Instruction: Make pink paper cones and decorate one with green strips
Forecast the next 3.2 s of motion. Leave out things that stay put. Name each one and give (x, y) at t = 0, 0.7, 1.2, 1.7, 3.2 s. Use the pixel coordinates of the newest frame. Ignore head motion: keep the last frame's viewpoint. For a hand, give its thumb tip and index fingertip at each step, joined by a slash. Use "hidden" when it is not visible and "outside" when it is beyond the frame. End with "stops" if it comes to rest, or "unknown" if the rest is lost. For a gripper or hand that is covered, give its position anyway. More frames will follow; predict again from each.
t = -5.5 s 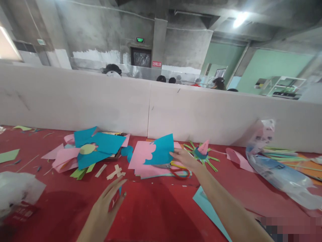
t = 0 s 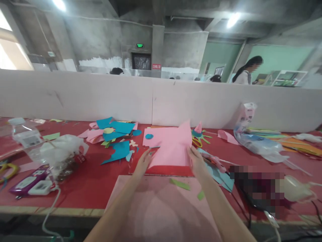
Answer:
pink paper sheet: (171, 148) (165, 161) (165, 161) (165, 162) (160, 175)
pink glue gun: (215, 161) (215, 161) (216, 159) (215, 152) (219, 155)
left hand: (152, 153)/(152, 148) (149, 163)/(150, 155) stops
right hand: (186, 147)/(183, 143) (194, 163)/(192, 158) (218, 163)/(222, 163) (208, 153)/(208, 155) (181, 162)/(181, 155)

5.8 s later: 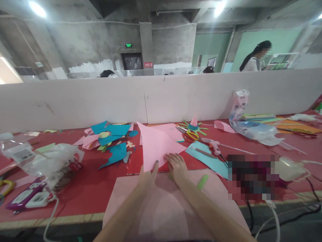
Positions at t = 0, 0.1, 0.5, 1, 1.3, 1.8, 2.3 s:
pink paper sheet: (158, 147) (162, 146) (160, 145) (161, 151) (160, 151) (163, 148) (158, 155)
right hand: (171, 162)/(164, 157) (175, 159)/(170, 155) (179, 155)/(177, 153) (181, 154)/(179, 148) (179, 154)/(177, 152) (182, 155)/(180, 151) (179, 152)/(179, 158)

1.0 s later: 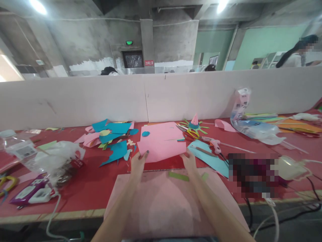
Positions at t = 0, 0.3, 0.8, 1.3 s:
left hand: (148, 152)/(147, 151) (147, 151)/(147, 150) (147, 151)/(147, 151) (137, 150)/(146, 152)
right hand: (181, 153)/(179, 146) (179, 152)/(177, 150) (182, 153)/(180, 149) (179, 151)/(179, 157)

